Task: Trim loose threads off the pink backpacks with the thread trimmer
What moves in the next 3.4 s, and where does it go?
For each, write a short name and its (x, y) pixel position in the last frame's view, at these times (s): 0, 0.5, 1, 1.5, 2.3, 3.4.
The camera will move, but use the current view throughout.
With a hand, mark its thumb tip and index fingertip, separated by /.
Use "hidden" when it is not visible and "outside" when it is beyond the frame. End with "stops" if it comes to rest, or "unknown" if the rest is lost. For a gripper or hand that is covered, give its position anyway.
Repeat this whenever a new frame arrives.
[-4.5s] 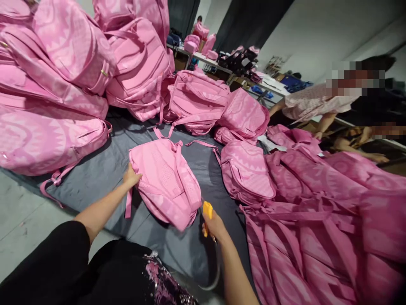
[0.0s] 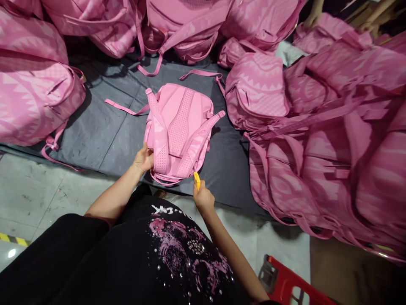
yellow thread trimmer: hidden hidden hidden (190, 203) (190, 202) (196, 190)
left hand: (147, 140)/(157, 144) (148, 139)/(162, 143) (152, 140)/(164, 144) (157, 147)/(162, 150) (165, 162)/(163, 157) (159, 173)/(157, 155)

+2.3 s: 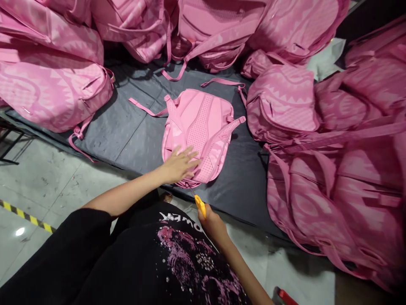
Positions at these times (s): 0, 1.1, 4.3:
yellow thread trimmer: (200, 206) (208, 194) (200, 165)
pink patterned backpack: (199, 137) (193, 134) (197, 104)
left hand: (183, 160)/(181, 155) (173, 172)/(173, 155) (207, 111)/(197, 115)
right hand: (200, 213)/(201, 212) (205, 199)/(208, 198) (205, 160)/(193, 166)

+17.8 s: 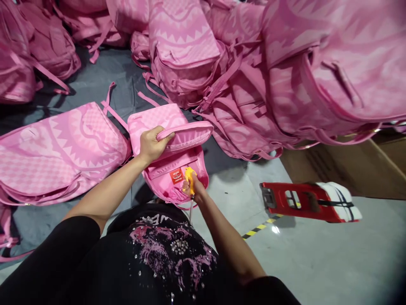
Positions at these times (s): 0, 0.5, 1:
yellow thread trimmer: (189, 180) (203, 183) (217, 192)
right hand: (192, 172)/(188, 183) (195, 178)/(196, 187) (216, 192)/(222, 197)

